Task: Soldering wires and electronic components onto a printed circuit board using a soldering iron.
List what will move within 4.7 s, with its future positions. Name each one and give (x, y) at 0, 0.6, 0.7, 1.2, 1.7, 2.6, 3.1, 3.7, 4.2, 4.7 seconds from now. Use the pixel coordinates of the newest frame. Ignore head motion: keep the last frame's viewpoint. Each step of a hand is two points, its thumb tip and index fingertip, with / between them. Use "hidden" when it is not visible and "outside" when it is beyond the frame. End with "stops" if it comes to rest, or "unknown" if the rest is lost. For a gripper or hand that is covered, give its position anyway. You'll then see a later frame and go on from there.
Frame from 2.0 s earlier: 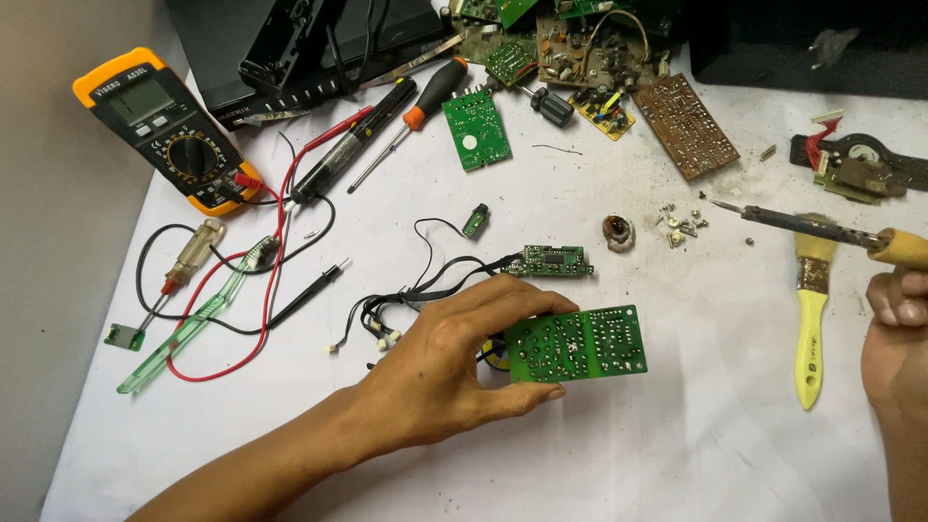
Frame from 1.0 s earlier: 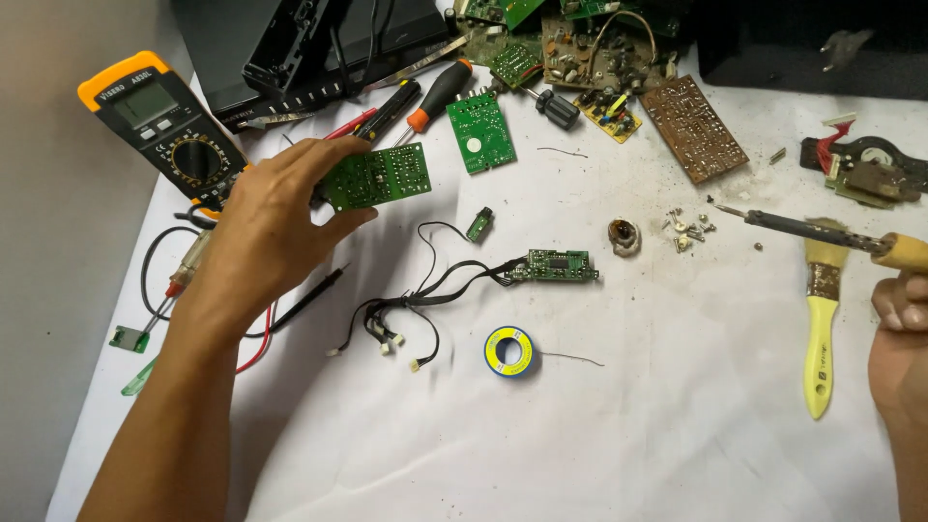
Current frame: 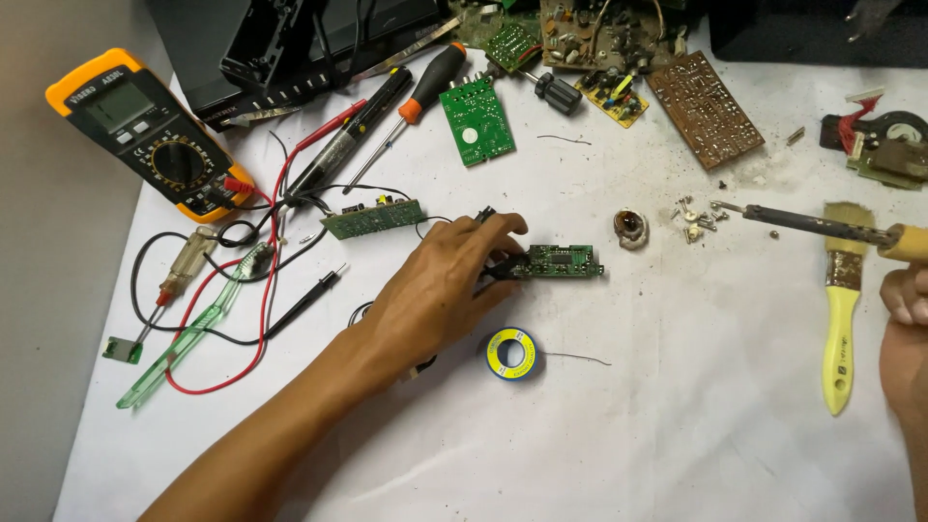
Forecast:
small green circuit board with black wires: (560, 261) (572, 280) (574, 281) (570, 269) (565, 264) (559, 265) stops
soldering iron with wooden handle: (858, 233) (770, 281) (760, 292) (738, 314) (740, 344) (715, 353) (711, 355) (706, 357) (716, 366) (725, 364)
left hand: (514, 287)/(521, 237) (526, 313)/(518, 259) (528, 313)/(522, 261) (526, 307)/(515, 256) stops
right hand: (920, 277)/(927, 289) (867, 309)/(848, 285) (860, 293)/(834, 294) (831, 339)/(810, 319) (819, 361)/(807, 344) (788, 369)/(792, 343) (781, 372)/(786, 358) (777, 373)/(778, 350) (788, 363)/(760, 414) (780, 370)/(778, 417)

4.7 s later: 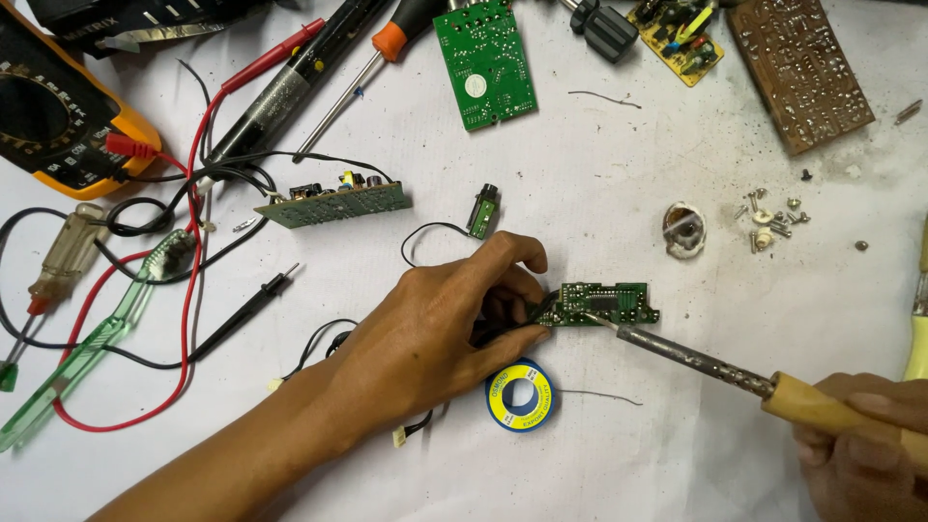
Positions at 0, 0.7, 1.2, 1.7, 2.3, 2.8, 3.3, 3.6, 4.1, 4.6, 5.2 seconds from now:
soldering iron with wooden handle: (760, 386) (755, 384) (773, 390) (762, 374) (758, 365) (762, 367) (758, 366) (757, 367) (757, 365) (753, 369) (747, 370)
right hand: (828, 401)/(820, 457) (834, 414)/(831, 462) (891, 465)/(869, 399) (874, 452)/(867, 388) (860, 427)/(862, 386) (869, 440)/(862, 389) (864, 430)/(856, 388) (862, 437)/(854, 389) (858, 430)/(856, 391) (857, 434)/(853, 390) (845, 423)/(843, 394)

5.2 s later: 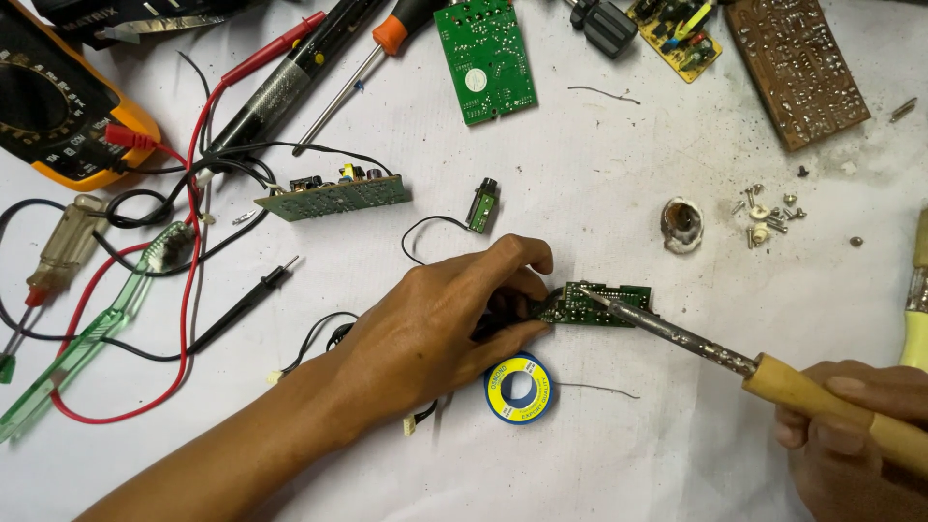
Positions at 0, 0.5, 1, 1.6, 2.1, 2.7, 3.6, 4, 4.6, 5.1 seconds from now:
soldering iron with wooden handle: (745, 367) (766, 372) (743, 370) (741, 376) (745, 376) (738, 377) (744, 377) (740, 373) (735, 373) (742, 369)
left hand: (544, 335)/(544, 275) (543, 333)/(542, 273) (519, 314)/(535, 269) (525, 321)/(527, 264) stops
right hand: (842, 418)/(840, 390) (863, 438)/(870, 390) (873, 444)/(835, 390) (869, 447)/(835, 391) (877, 446)/(836, 392) (863, 431)/(829, 393) (863, 428)/(838, 388) (868, 437)/(832, 389) (854, 428)/(822, 389) (875, 433)/(842, 383)

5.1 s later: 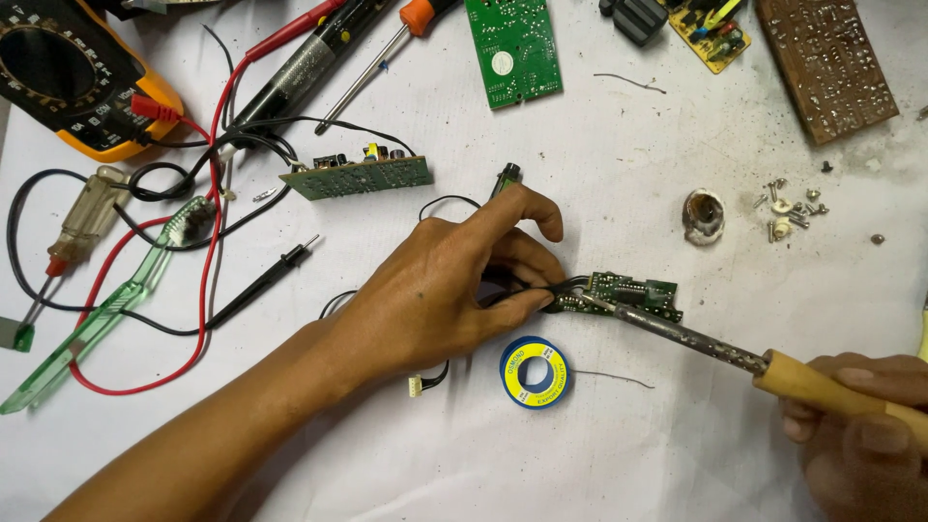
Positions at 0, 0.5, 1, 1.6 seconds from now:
soldering iron with wooden handle: (755, 364) (746, 366) (750, 372) (746, 385)
right hand: (890, 430)/(856, 381) (871, 429)/(840, 389) (847, 387)/(787, 434) (854, 402)/(796, 441)

